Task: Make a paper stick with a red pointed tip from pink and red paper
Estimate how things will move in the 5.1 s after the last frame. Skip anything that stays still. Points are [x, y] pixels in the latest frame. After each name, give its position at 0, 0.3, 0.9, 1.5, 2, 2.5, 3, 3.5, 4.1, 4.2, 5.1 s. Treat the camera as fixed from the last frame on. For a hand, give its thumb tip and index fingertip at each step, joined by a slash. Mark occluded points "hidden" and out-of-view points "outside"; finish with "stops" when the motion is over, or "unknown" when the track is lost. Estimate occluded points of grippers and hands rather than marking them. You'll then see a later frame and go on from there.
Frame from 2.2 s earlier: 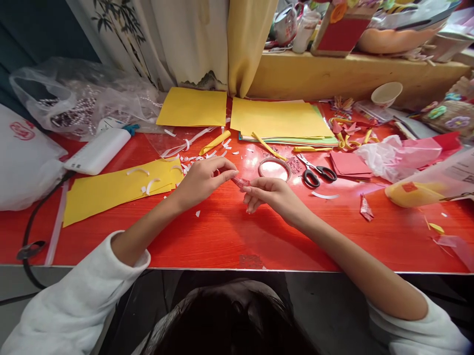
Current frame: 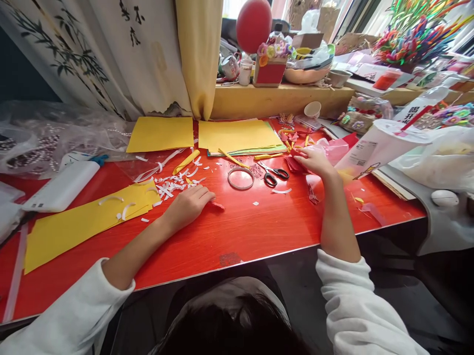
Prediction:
small pink-red paper cone: [218, 206] [207, 213] hidden hidden [204, 209] [215, 202] [213, 204] [215, 206] stops
left hand: [210, 199]/[213, 199] [213, 199]/[213, 196] [211, 195]/[207, 194] [213, 192]/[213, 189] [218, 196]/[209, 200] [215, 192]/[216, 191] [216, 194]/[215, 194] [218, 197]/[215, 197] [217, 192]/[217, 197] [217, 191]/[217, 196] [220, 197]/[220, 199]
right hand: [294, 157]/[295, 154] [289, 165]/[292, 161] [305, 157]/[302, 139] [289, 164]/[290, 155] [298, 162]/[290, 155] [288, 165]/[292, 157] [294, 163]/[291, 155] [302, 162]/[292, 158] [287, 165]/[294, 164] [288, 165]/[293, 164] [293, 158]/[293, 163]

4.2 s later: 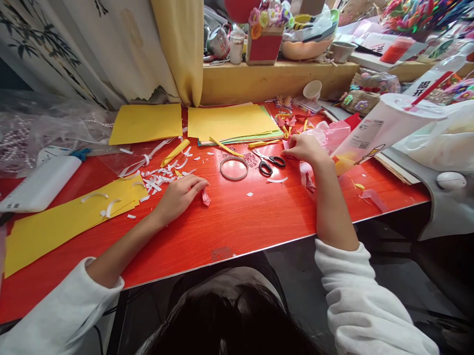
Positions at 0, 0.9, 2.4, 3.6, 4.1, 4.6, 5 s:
pink paper square: [288, 148] [290, 149] [291, 147] [277, 105] [216, 132] [166, 146] [178, 167]
left hand: [207, 183]/[208, 188] [210, 189]/[211, 191] [229, 162]/[227, 170] [267, 106]/[269, 105] [210, 140]/[205, 141] [172, 151]/[178, 140] [175, 158]/[177, 146]
right hand: [284, 152]/[290, 150] [289, 144]/[290, 149] [292, 145]/[289, 147] [286, 147]/[290, 130] [249, 129]/[236, 137] [196, 149]/[190, 144] [201, 168]/[207, 176]

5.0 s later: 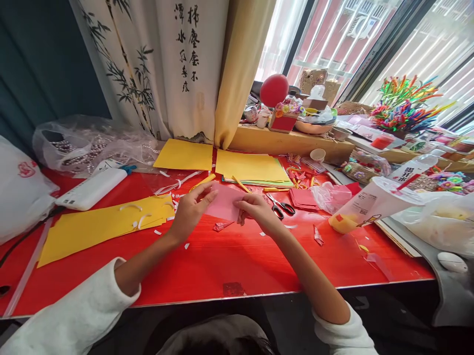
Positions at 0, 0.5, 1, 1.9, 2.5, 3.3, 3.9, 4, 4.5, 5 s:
pink paper square: [224, 201] [227, 218] [226, 220] [231, 195] [236, 190] [231, 184] [232, 182] [232, 182] [247, 229] [247, 229]
left hand: [217, 192]/[216, 182] [224, 198]/[227, 194] [223, 198]/[224, 202] [222, 213]/[228, 213] [227, 204]/[226, 204] [228, 208]/[223, 202] [227, 205]/[221, 202] [227, 204]/[222, 203] [221, 199]/[222, 203] [221, 202]/[221, 206]
right hand: [233, 203]/[236, 210] [231, 205]/[228, 212] [230, 207]/[228, 214] [235, 199]/[229, 192] [235, 200]/[233, 188] [234, 198]/[231, 206] [234, 198]/[231, 205] [233, 199]/[230, 206] [230, 200]/[229, 212] [246, 220]/[243, 212]

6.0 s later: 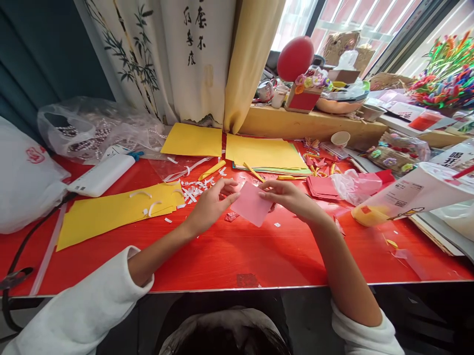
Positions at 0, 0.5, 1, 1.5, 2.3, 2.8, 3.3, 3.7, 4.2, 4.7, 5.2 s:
pink paper square: [252, 203] [245, 217] [239, 221] [242, 223] [248, 224] [249, 222] [248, 224] [245, 224] [246, 229] [246, 231] [249, 234]
left hand: [240, 193]/[238, 186] [243, 197]/[245, 195] [240, 191]/[231, 209] [241, 194]/[231, 210] [243, 196]/[234, 211] [242, 195]/[236, 208] [243, 199]/[235, 210] [241, 196]/[236, 208] [243, 201]/[242, 210] [244, 204]/[241, 211] [244, 206]/[243, 214]
right hand: [260, 193]/[256, 195] [249, 197]/[246, 206] [241, 200]/[240, 208] [241, 200]/[241, 203] [242, 196]/[238, 191] [243, 195]/[237, 188] [245, 194]/[237, 189] [243, 202]/[237, 190] [242, 209]/[236, 197] [243, 212]/[251, 219] [245, 216]/[255, 223]

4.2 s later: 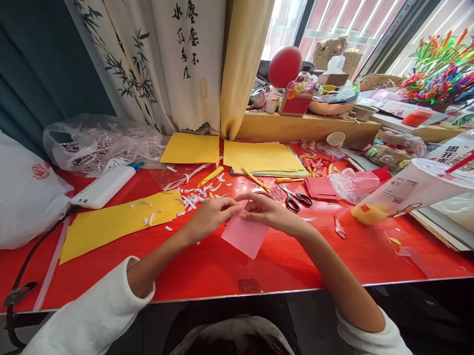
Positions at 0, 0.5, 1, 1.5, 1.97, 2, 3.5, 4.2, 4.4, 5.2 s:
pink paper square: [245, 234] [245, 236] [248, 239] [251, 240] [249, 242] [249, 244] [253, 243] [254, 245] stops
left hand: [241, 207]/[240, 215] [242, 209]/[240, 216] [242, 211]/[241, 220] [245, 211]/[241, 219] [244, 212]/[242, 222] [245, 212]/[242, 222] [246, 216]/[243, 224] [247, 219]/[245, 225] stops
right hand: [240, 214]/[234, 203] [241, 217]/[250, 224] [243, 221]/[254, 227] [243, 220]/[251, 229] [243, 222]/[249, 232] [243, 222]/[251, 231] [244, 224]/[252, 233] [247, 227]/[255, 235] stops

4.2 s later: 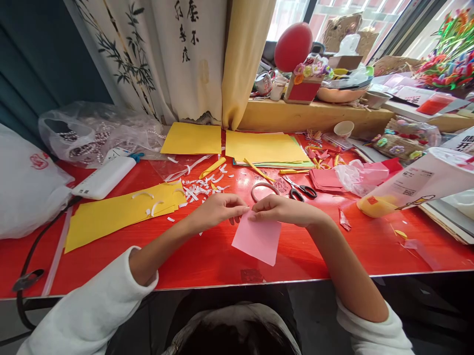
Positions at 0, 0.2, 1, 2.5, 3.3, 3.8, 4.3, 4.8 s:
pink paper square: [257, 237] [257, 238] [257, 239] [255, 240] [251, 239] [245, 230] [243, 231] [243, 235]
left hand: [251, 210]/[248, 217] [252, 213]/[248, 217] [251, 214]/[248, 218] [249, 201]/[245, 209] [240, 194]/[240, 197] [247, 198]/[238, 212] [248, 203]/[237, 214] [248, 206]/[236, 216]
right hand: [250, 218]/[258, 226] [249, 220]/[259, 228] [250, 219]/[261, 227] [250, 222]/[265, 227] [247, 223]/[265, 225] [243, 216]/[254, 220] [242, 213]/[246, 219] [240, 215]/[246, 218]

